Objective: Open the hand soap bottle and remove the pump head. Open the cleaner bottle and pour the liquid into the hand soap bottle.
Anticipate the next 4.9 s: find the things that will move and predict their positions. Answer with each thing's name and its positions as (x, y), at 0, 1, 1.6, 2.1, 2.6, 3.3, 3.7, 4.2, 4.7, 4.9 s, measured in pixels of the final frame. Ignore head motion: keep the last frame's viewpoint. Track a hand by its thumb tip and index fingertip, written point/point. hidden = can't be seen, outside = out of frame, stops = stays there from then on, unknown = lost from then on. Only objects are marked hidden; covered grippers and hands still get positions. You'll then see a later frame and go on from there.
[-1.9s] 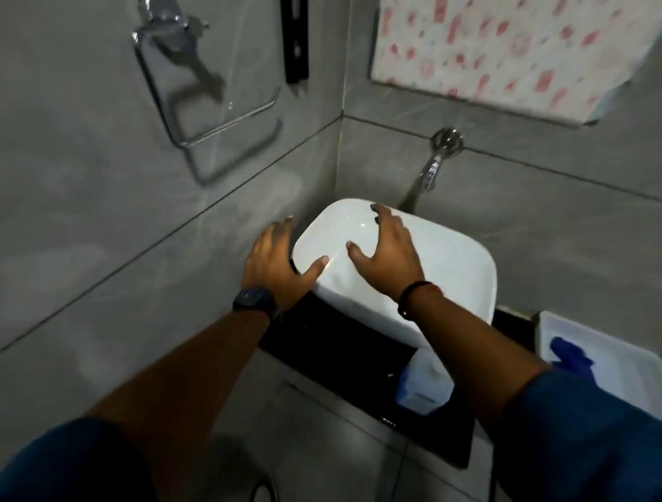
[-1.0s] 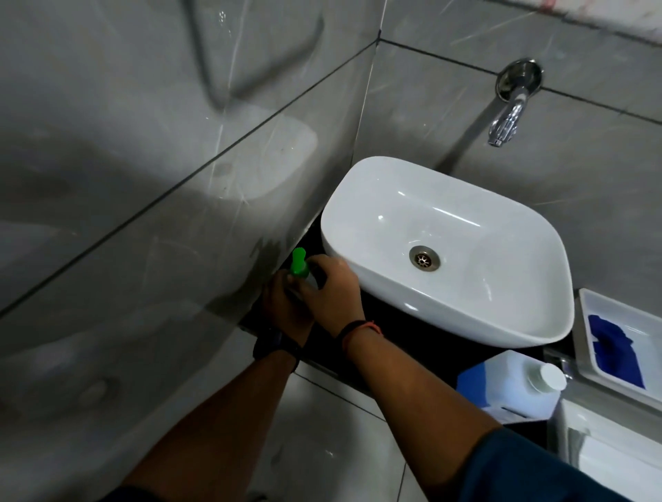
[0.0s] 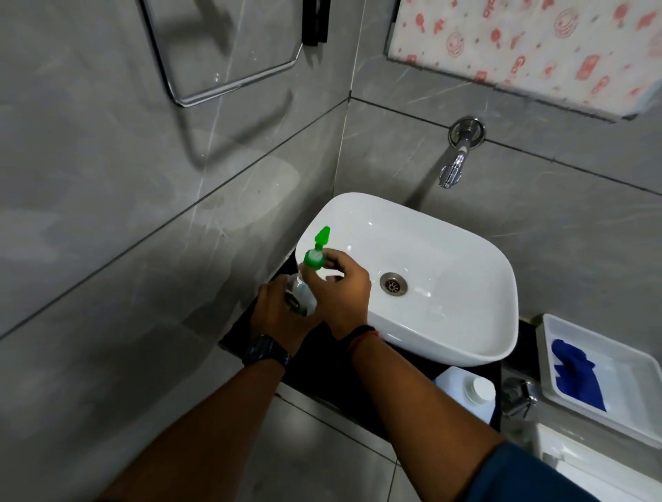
clear Dettol hand soap bottle: (300, 296) (265, 301) (263, 313) stops
green pump head with tube: (317, 253) (316, 322) (309, 343) (345, 358) stops
translucent bottle of blue cleaner: (464, 394) (464, 394) (464, 394) (464, 394) (464, 394) (463, 410) (461, 408) (460, 407) (472, 409) (467, 407)
white screw cap: (481, 390) (481, 390) (481, 390) (481, 390) (481, 390) (483, 388) (480, 384) (480, 383) (416, 378) (413, 390)
left hand: (321, 307)/(296, 279) (293, 314)/(253, 285) (292, 329)/(248, 289) (364, 280)/(318, 242) (490, 414)/(479, 357) (495, 406)/(494, 373) (507, 409)/(472, 372) (495, 395)/(462, 377) (424, 386)/(411, 372) (419, 400)/(406, 385)
right hand: (304, 261)/(315, 249) (323, 334)/(324, 324) (307, 355)/(318, 331) (421, 268)/(428, 260) (493, 421)/(491, 385) (451, 421)/(475, 375) (446, 419)/(469, 374) (449, 417)/(471, 378) (466, 431)/(489, 391) (461, 434)/(478, 390)

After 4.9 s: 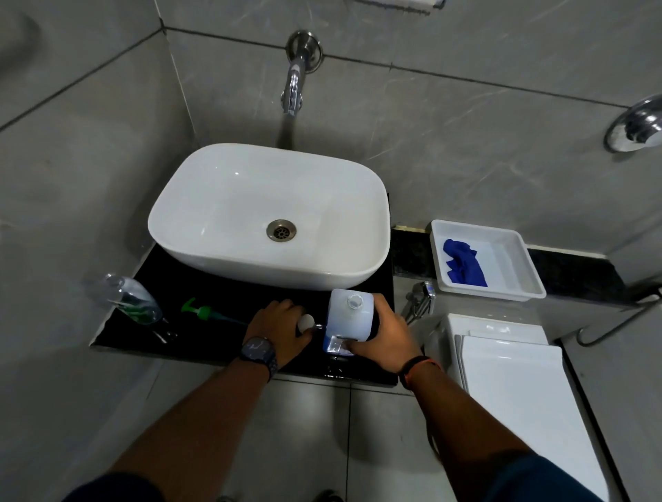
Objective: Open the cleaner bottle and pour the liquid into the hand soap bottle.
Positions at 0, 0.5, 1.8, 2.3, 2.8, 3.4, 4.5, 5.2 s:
clear Dettol hand soap bottle: (133, 301) (133, 301) (116, 257) (200, 134) (244, 57) (248, 100) (248, 166) (253, 171)
translucent bottle of blue cleaner: (348, 321) (347, 321) (294, 245) (298, 104) (391, 15) (388, 61) (373, 118) (373, 124)
white screw cap: (305, 323) (303, 337) stops
left hand: (312, 329)/(300, 321) (314, 343)/(299, 314) (154, 259)/(98, 254) (252, 157)/(174, 106) (303, 94)/(213, 31) (302, 129)/(219, 71) (293, 197)/(223, 142) (296, 203)/(226, 150)
right hand: (344, 346)/(355, 303) (338, 347)/(352, 302) (271, 263)/(306, 227) (274, 115)/(306, 45) (354, 28)/outside (357, 83)/outside (354, 153)/(353, 57) (354, 157)/(349, 66)

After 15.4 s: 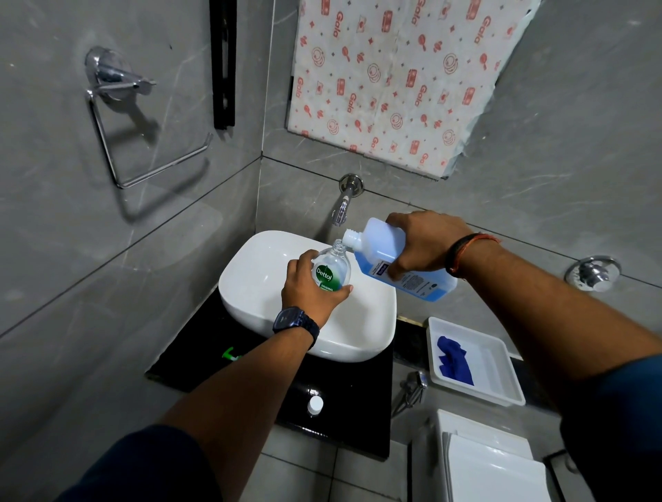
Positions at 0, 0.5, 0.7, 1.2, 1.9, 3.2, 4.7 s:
clear Dettol hand soap bottle: (331, 269) (331, 268) (330, 268) (329, 267) (325, 265) (319, 264) (314, 263)
translucent bottle of blue cleaner: (399, 258) (400, 257) (399, 256) (398, 255) (394, 253) (389, 250) (388, 249)
left hand: (353, 290)/(318, 255) (353, 289)/(318, 254) (352, 289)/(318, 254) (351, 288)/(317, 253) (347, 286)/(313, 251) (340, 286)/(306, 251) (336, 284)/(301, 249)
right hand: (385, 271)/(386, 230) (388, 269)/(387, 225) (387, 269)/(386, 225) (385, 268)/(385, 225) (381, 267)/(380, 224) (377, 264)/(374, 221) (374, 264)/(371, 220)

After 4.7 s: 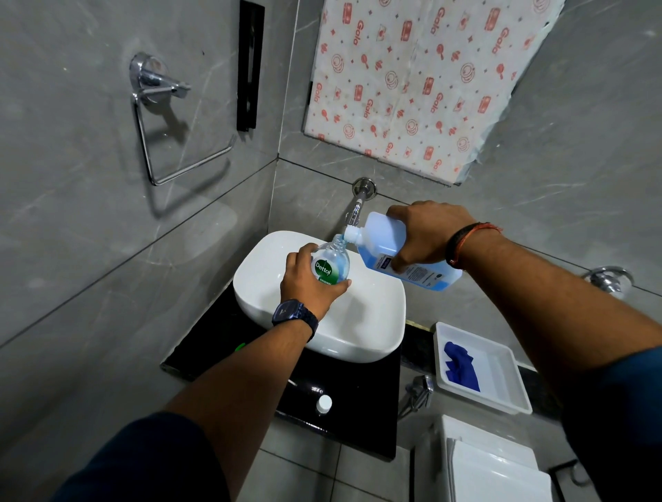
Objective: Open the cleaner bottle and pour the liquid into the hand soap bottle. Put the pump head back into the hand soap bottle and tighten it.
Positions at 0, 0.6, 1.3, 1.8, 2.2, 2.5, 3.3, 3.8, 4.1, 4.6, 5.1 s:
clear Dettol hand soap bottle: (330, 263) (330, 263) (323, 259) (268, 299) (226, 346) (221, 348) (224, 346) (217, 343) (231, 317) (266, 289) (278, 279)
green pump head with tube: (241, 348) (241, 348) (241, 348) (241, 348) (241, 348) (241, 348) (247, 350) (241, 328) (274, 236) (283, 217) (292, 243)
translucent bottle of blue cleaner: (402, 252) (402, 252) (390, 258) (351, 313) (354, 376) stops
left hand: (351, 284)/(318, 249) (351, 283)/(317, 249) (347, 277)/(313, 244) (289, 319)/(258, 293) (247, 357)/(220, 338) (243, 358)/(215, 338) (242, 356)/(218, 339) (234, 353)/(211, 336) (254, 332)/(223, 311) (288, 306)/(256, 276) (299, 297)/(268, 263)
right hand: (389, 265)/(388, 223) (389, 265)/(388, 223) (377, 271)/(386, 234) (345, 337)/(361, 299) (351, 399)/(362, 359) (357, 405)/(371, 366) (258, 362)/(263, 345) (242, 336)/(247, 326) (267, 242)/(277, 236) (273, 232)/(280, 219) (276, 258)/(288, 246)

